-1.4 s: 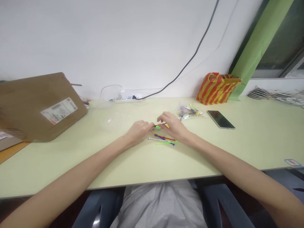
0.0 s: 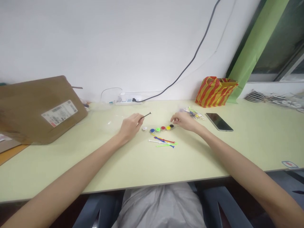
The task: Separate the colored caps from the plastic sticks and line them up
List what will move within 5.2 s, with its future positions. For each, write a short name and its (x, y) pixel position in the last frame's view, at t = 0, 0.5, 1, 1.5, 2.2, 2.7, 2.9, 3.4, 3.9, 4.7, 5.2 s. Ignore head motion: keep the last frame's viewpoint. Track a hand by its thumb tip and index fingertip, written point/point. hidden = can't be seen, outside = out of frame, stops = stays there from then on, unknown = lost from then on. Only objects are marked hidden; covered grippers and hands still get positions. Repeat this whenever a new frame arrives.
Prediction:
black plastic stick: (146, 115) (146, 117) hidden hidden (147, 130) (148, 130) (148, 127) (148, 120) (149, 114) stops
bunch of colored plastic sticks: (163, 142) (163, 142) (168, 142) (167, 141) (164, 139) (164, 140) (154, 118) stops
black cap: (171, 126) (171, 126) (171, 126) (171, 126) (171, 126) (171, 126) (171, 126) (171, 126) (172, 127) (172, 132) (172, 132)
left hand: (143, 119)/(144, 120) (145, 121)/(146, 121) (162, 144)/(166, 139) (159, 140)/(165, 143) (155, 141)/(161, 142) (157, 140)/(157, 144) (149, 122)/(151, 124) (154, 115)/(156, 115) (156, 132)/(158, 130) (157, 138)/(157, 134) (156, 136)/(157, 133)
right hand: (174, 122)/(172, 123) (175, 121)/(170, 123) (169, 120)/(164, 123) (168, 121)/(164, 124) (169, 121)/(164, 123) (169, 120)/(164, 122) (170, 119)/(165, 120) (169, 120)/(165, 122) (167, 131)/(163, 127) (167, 138)/(162, 129) (177, 122)/(173, 117)

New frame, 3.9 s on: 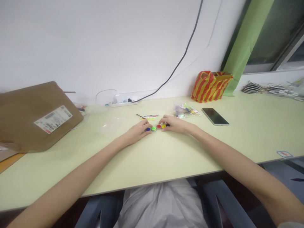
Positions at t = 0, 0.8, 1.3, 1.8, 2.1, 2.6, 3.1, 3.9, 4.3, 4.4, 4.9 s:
clear plastic bag: (186, 110) (186, 110) (186, 110) (181, 110) (181, 109) (168, 104) (146, 116) (170, 111) (168, 112) (169, 112) (172, 109)
blue stick with cap: hidden hidden hidden hidden hidden hidden (144, 116) (168, 111) (155, 117) (155, 118) (163, 117)
bunch of capped sticks: (187, 111) (187, 111) (187, 111) (182, 110) (182, 109) (170, 104) (149, 118) (173, 109) (172, 112) (174, 112) (175, 110)
left hand: (152, 132)/(154, 129) (152, 138)/(153, 134) (151, 136)/(153, 132) (149, 131)/(152, 130) (148, 131)/(151, 130) (146, 123)/(153, 117) (143, 121)/(143, 108) (151, 124)/(153, 117) (145, 125)/(147, 118) (145, 124)/(147, 117) (158, 121)/(159, 115)
right hand: (162, 130)/(158, 126) (162, 137)/(157, 129) (172, 120)/(168, 115) (187, 112)/(187, 107) (191, 109)/(189, 105) (171, 105)/(170, 101) (156, 114)/(156, 109) (178, 103)/(178, 106) (180, 103)/(181, 106) (182, 103)/(182, 106) (184, 99)/(185, 102)

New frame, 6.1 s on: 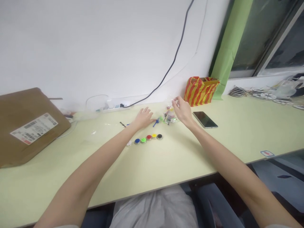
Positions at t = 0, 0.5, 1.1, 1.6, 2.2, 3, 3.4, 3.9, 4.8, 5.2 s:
clear plastic bag: (166, 111) (170, 108) (157, 105) (126, 120) (63, 133) (86, 139) stops
left hand: (155, 120)/(153, 115) (157, 127)/(155, 127) (151, 116)/(153, 119) (133, 117)/(130, 119) (125, 120)/(126, 120) (108, 127)/(108, 121) (110, 129)/(108, 124) (120, 123)/(124, 112) (144, 137)/(145, 134) (146, 139)/(146, 130)
right hand: (173, 101)/(173, 103) (178, 96)/(176, 99) (165, 103)/(171, 97) (149, 119)/(149, 125) (148, 124)/(148, 131) (163, 117)/(158, 115) (164, 122)/(159, 119) (164, 123)/(162, 121) (142, 132)/(141, 134) (141, 131)/(140, 134)

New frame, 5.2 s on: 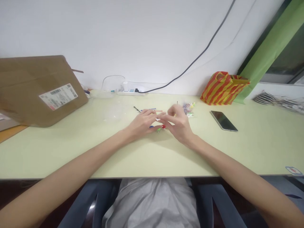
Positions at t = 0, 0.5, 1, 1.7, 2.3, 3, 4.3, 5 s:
white plastic stick: (162, 118) (163, 118) (162, 120) (159, 122) hidden hidden (158, 118) (156, 116)
left hand: (161, 126)/(163, 118) (159, 120)/(161, 118) (158, 119)/(157, 115) (156, 120)/(161, 115) (158, 122)/(165, 110) (160, 122)/(162, 115) (157, 127)/(155, 125) (156, 125)/(153, 124)
right hand: (161, 117)/(159, 119) (162, 118)/(158, 120) (165, 117)/(159, 120) (160, 123)/(155, 125) (161, 121)/(156, 121) (162, 120)/(157, 119) (157, 124)/(156, 128) (157, 123)/(156, 127)

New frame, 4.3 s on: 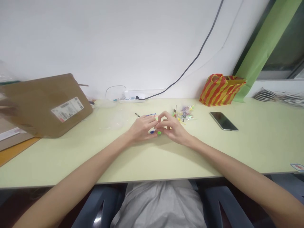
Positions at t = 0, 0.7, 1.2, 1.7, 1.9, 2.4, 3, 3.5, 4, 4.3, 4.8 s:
white cap: (156, 125) (154, 127) (156, 128) (156, 131) (157, 135) (144, 118) (143, 118) (138, 119) (139, 123) (157, 123) (168, 113)
white plastic stick: (157, 122) (156, 121) (157, 124) (157, 124) (160, 123) (159, 115) hidden hidden hidden hidden hidden
left hand: (157, 131)/(156, 129) (157, 130)/(153, 128) (156, 130)/(150, 132) (156, 131)/(152, 133) (154, 134)/(149, 136) (145, 118)/(143, 119) (144, 119)/(147, 115) (139, 122)/(141, 122) (142, 127)/(140, 126) (158, 124)/(155, 121) (167, 124)/(166, 116)
right hand: (157, 129)/(156, 132) (156, 127)/(156, 131) (156, 126)/(158, 128) (156, 128)/(160, 129) (163, 128)/(166, 128) (164, 115)/(163, 116) (164, 120)/(157, 116) (170, 120)/(163, 117) (170, 118)/(166, 119) (160, 124)/(159, 123) (169, 112)/(168, 113)

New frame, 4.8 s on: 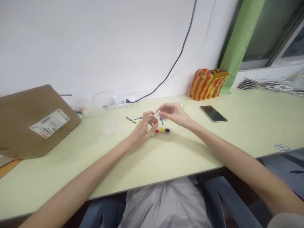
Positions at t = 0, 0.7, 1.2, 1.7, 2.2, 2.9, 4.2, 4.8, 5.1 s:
white cap: hidden hidden hidden hidden hidden hidden (121, 135) (123, 140) (124, 141)
red cap: (157, 131) hidden hidden (140, 135) (140, 134) (142, 137) stops
yellow cap: (162, 130) hidden hidden (146, 134) (147, 134) stops
black cap: (167, 130) hidden hidden (151, 135) (153, 135) stops
white cap: (157, 115) (171, 129) (158, 133) hidden hidden hidden (161, 133) stops
left hand: (158, 126)/(156, 117) (161, 142)/(170, 131) (148, 144)/(159, 134) (144, 143)/(144, 132) (143, 142)/(145, 136) (142, 141)/(146, 134) (131, 140)/(131, 137) (127, 144)/(131, 138) (129, 142)/(133, 136)
right hand: (158, 114)/(158, 114) (172, 131)/(173, 129) (158, 135)/(158, 133) (153, 135)/(150, 126) (148, 140)/(145, 134) (152, 141)/(149, 133) (159, 140)/(152, 131) (166, 123)/(157, 123) (168, 119)/(160, 119)

